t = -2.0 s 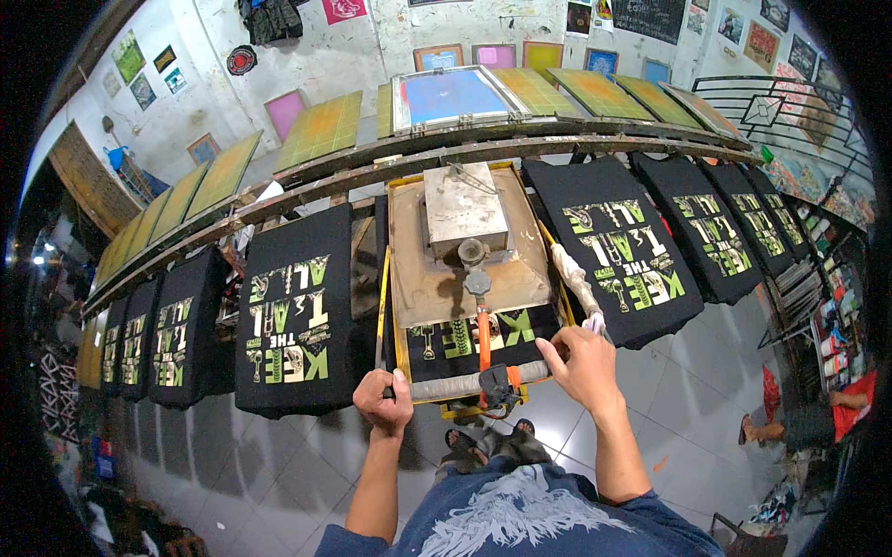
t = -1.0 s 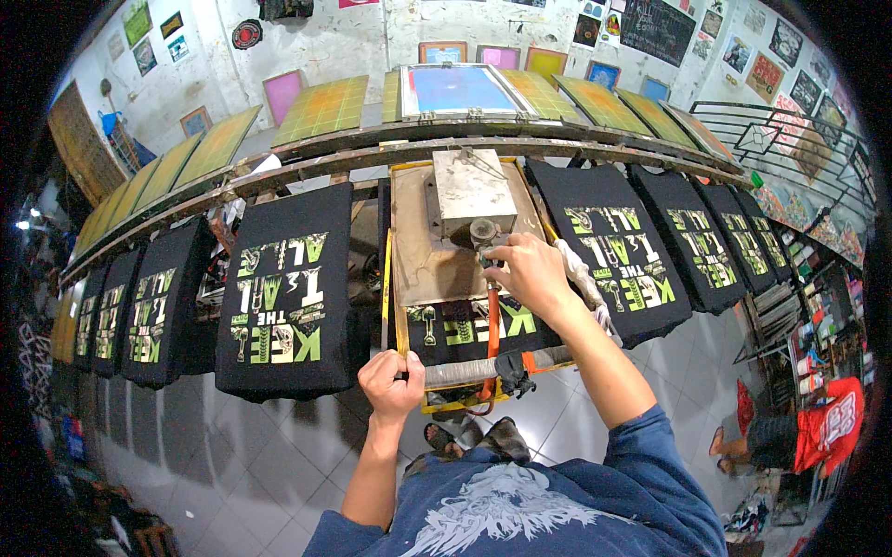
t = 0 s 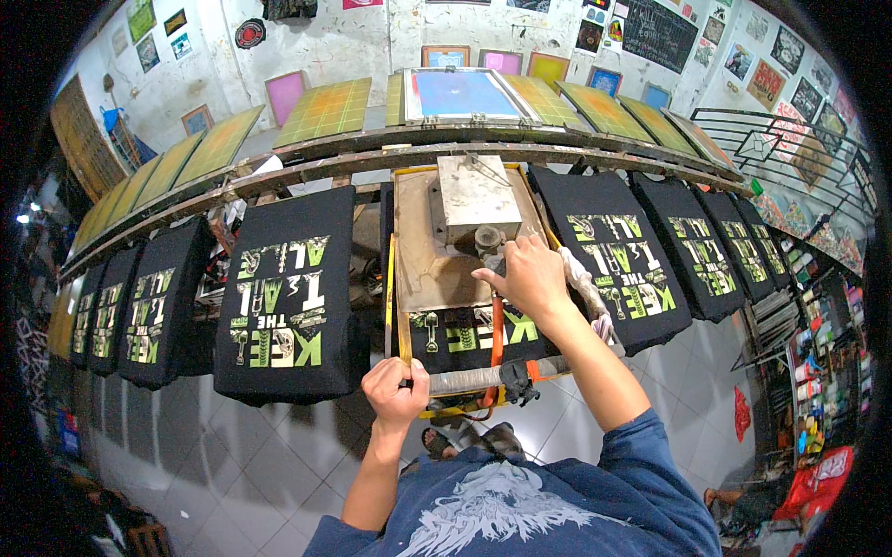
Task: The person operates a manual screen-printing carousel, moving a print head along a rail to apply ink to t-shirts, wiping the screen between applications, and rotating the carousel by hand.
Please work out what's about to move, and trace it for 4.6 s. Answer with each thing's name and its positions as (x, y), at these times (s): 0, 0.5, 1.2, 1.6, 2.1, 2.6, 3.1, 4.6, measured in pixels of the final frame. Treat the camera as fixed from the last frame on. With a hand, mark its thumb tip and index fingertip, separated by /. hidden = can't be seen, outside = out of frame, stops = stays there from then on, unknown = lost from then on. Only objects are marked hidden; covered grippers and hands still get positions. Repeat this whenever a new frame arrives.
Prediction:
right hand: (479, 275)/(514, 256) (486, 279)/(503, 256) (489, 277)/(503, 261) (492, 280)/(496, 260) (496, 280)/(493, 253) (576, 314)/(586, 323) (575, 313)/(581, 325) (536, 292)/(552, 263)

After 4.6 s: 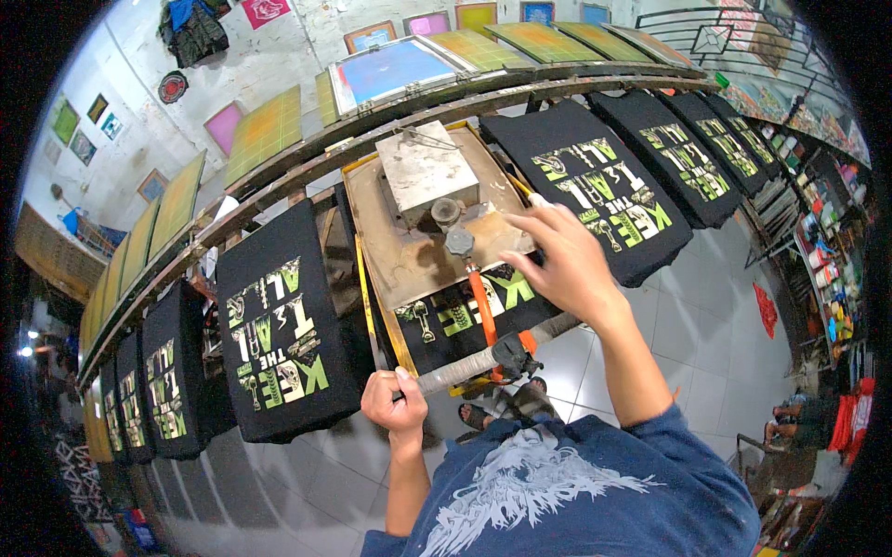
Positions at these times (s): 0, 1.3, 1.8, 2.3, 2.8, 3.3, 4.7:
yellow-framed gas flash dryer: (449, 240) (405, 283) (387, 283) stops
left hand: (399, 368)/(402, 389) (345, 444)/(355, 462) (312, 425)/(326, 440) (302, 433)/(320, 438) (288, 445)/(304, 436) (282, 448)/(293, 434) (283, 444)/(295, 431)
right hand: (507, 257)/(516, 221) (533, 327)/(548, 336) (514, 338)/(526, 345) (446, 381)/(477, 382) (447, 392)/(475, 385) (451, 405)/(454, 373) (454, 403)/(454, 371)

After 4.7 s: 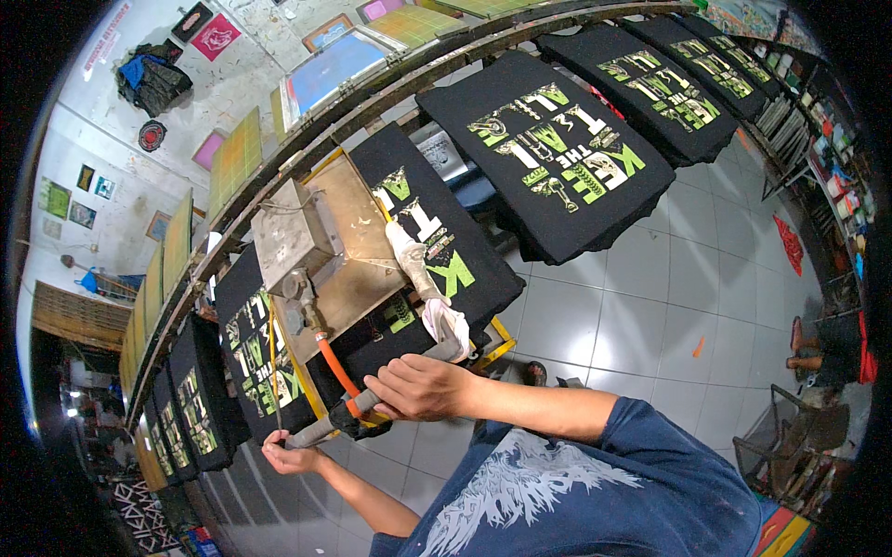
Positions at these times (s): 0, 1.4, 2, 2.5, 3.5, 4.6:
yellow-framed gas flash dryer: (323, 294) (299, 319) (296, 330) (372, 372) (443, 348) (434, 368)
left hand: (264, 446)/(276, 433) (287, 423)/(302, 420) (296, 422)/(306, 423) (319, 451)/(327, 453) (453, 467)/(436, 467) (412, 458)/(409, 471)
right hand: (379, 407)/(371, 377) (393, 356)/(425, 353) (399, 346)/(430, 349) (480, 466)/(501, 478) (615, 407)/(621, 411) (591, 419)/(595, 419)

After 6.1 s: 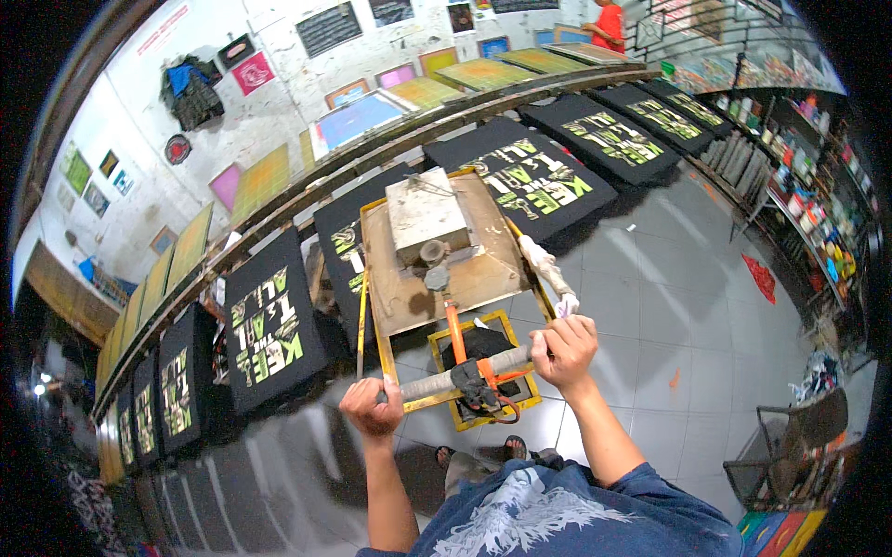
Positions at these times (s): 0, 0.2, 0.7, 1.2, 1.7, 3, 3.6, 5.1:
yellow-framed gas flash dryer: (439, 276) (443, 276) (443, 275) (440, 276) (436, 275) (429, 280) (399, 314) (351, 324)
left hand: (386, 378)/(383, 394) (383, 377)/(380, 394) (380, 377)/(377, 395) (381, 378)/(378, 396) (382, 381)/(378, 399) (394, 376)/(389, 391) (402, 429)/(396, 446) (328, 442)/(331, 457)
right hand: (539, 336)/(544, 342) (539, 334)/(541, 341) (535, 335)/(543, 344) (536, 336)/(543, 344) (534, 333)/(544, 334) (564, 312)/(567, 317) (550, 323)/(563, 332) (478, 354)/(491, 361)

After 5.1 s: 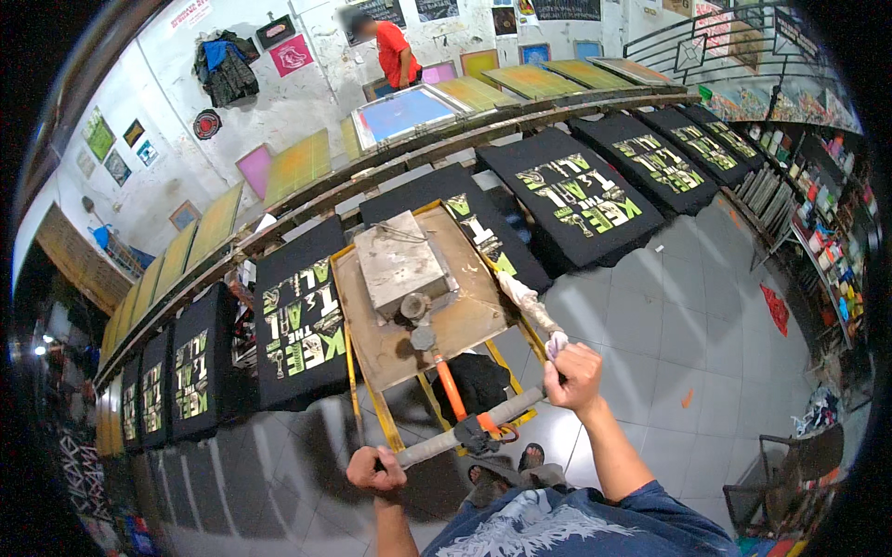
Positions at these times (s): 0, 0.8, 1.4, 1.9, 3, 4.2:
yellow-framed gas flash dryer: (421, 327) (416, 332) (417, 332) (416, 333) (418, 333) (291, 375)
left hand: (381, 447)/(382, 462) (391, 446)/(396, 451) (392, 447)/(397, 448) (390, 447)/(396, 449) (368, 444)/(343, 422) (262, 480)/(262, 458)
right hand: (548, 366)/(560, 373) (565, 346)/(566, 362) (567, 345)/(566, 353) (569, 345)/(567, 360) (546, 350)/(555, 364) (392, 412)/(406, 424)

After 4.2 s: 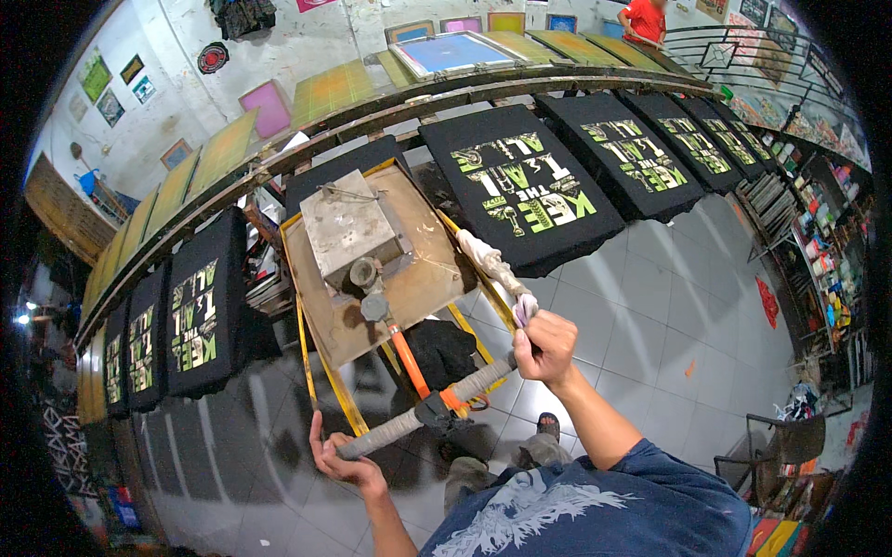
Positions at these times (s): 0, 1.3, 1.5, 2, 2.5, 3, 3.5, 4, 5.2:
yellow-framed gas flash dryer: (378, 295) (368, 208) (369, 207) (367, 224) (358, 231) (358, 235) (359, 234) (355, 233) (362, 205)
left hand: (320, 442)/(313, 412) (274, 331)/(277, 309) (270, 335)/(275, 312) (269, 336)/(278, 315) (261, 339)/(267, 317) (259, 343)/(268, 321) (261, 341)/(267, 320) (260, 347)/(268, 324) (328, 287)/(322, 279)
right hand: (518, 334)/(533, 346) (456, 249)/(467, 259) (455, 249)/(470, 261) (515, 256)/(532, 236) (518, 256)/(538, 233) (518, 250)/(537, 228) (510, 245)/(528, 222) (500, 235)/(511, 206) (450, 247)/(459, 255)

